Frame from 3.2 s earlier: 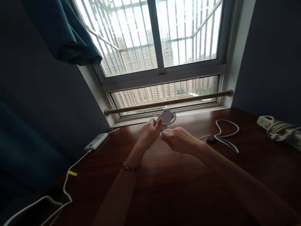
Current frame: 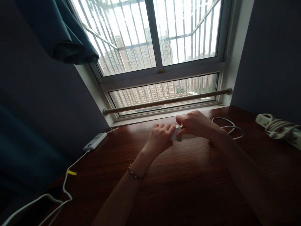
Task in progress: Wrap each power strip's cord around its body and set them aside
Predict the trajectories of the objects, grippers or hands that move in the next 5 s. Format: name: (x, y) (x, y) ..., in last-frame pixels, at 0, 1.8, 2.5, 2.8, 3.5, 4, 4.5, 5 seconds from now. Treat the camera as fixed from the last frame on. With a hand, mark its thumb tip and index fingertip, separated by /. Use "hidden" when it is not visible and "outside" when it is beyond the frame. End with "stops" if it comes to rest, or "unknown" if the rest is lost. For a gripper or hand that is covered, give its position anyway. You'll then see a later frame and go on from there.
white power strip with blue sockets and cord: (178, 133) (159, 114) (133, 104) (138, 107) (164, 120) (184, 139) (195, 144) (154, 111)
left hand: (171, 140)/(175, 129) (160, 116)/(164, 119) unknown
right hand: (178, 135)/(182, 125) (173, 122)/(177, 126) (174, 128)/(175, 130) (183, 117)/(184, 120) (182, 126)/(188, 128) (180, 129)/(184, 129) (183, 126)/(182, 125) (170, 124)/(174, 120)

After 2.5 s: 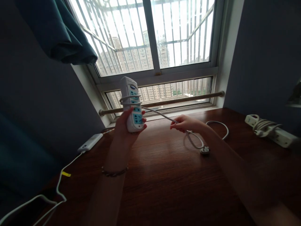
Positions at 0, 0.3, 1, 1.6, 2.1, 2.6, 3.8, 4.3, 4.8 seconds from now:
white power strip with blue sockets and cord: (132, 104) (137, 107) (161, 119) (180, 137) (189, 140) (152, 111) hidden (149, 121) (151, 124)
right hand: (171, 127)/(172, 129) (179, 116)/(180, 120) (178, 124)/(183, 126) (176, 127)/(180, 127) (178, 124)/(177, 123) (167, 123)/(170, 119) (144, 153)/(157, 162) (141, 156)/(159, 165) (141, 155)/(159, 163)

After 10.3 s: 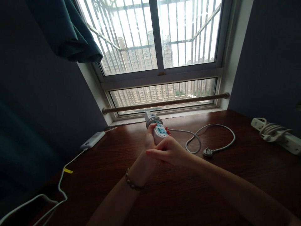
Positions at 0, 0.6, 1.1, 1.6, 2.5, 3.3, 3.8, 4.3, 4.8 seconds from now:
white power strip with blue sockets and cord: (155, 125) (155, 125) (155, 125) (152, 119) (164, 119) (166, 117) (163, 123) (187, 145) (190, 149)
left hand: (159, 124)/(165, 127) (158, 124)/(165, 127) (158, 124)/(165, 126) (152, 118)/(157, 118) (167, 126)/(163, 121) (168, 127)/(158, 114) (166, 131)/(157, 116) (181, 156)/(181, 132) (181, 159)/(186, 132)
right hand: (143, 153)/(162, 165) (143, 153)/(161, 164) (143, 153)/(162, 164) (162, 128)/(168, 132) (178, 123)/(186, 127) (169, 135)/(170, 135) (171, 126)/(175, 131) (179, 139)/(184, 131) (188, 138)/(178, 131)

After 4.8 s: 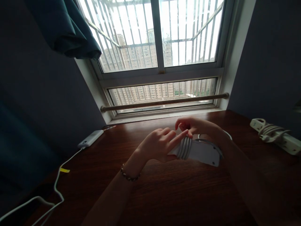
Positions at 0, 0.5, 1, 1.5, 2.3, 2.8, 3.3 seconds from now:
white power strip with blue sockets and cord: (190, 149) (185, 127) (157, 116) (160, 118) (170, 113) (161, 107) (147, 111)
left hand: (181, 159)/(187, 132) (181, 145)/(178, 122) unknown
right hand: (189, 138)/(178, 131) (179, 116)/(181, 123) (183, 119)/(183, 119) (174, 125)/(177, 130) (173, 130)/(175, 136) (160, 137)/(168, 116) (173, 120)/(179, 121)

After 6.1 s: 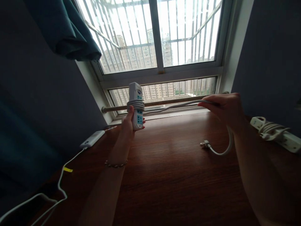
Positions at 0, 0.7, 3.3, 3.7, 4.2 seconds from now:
white power strip with blue sockets and cord: (136, 106) (177, 127) (144, 112) (170, 126) (173, 134)
left hand: (132, 105)/(141, 113) (175, 129)/(171, 133) unknown
right hand: (199, 105)/(200, 105) (195, 114)/(195, 114) (183, 115)/(186, 115) (178, 121)/(177, 123) (173, 129)/(176, 129)

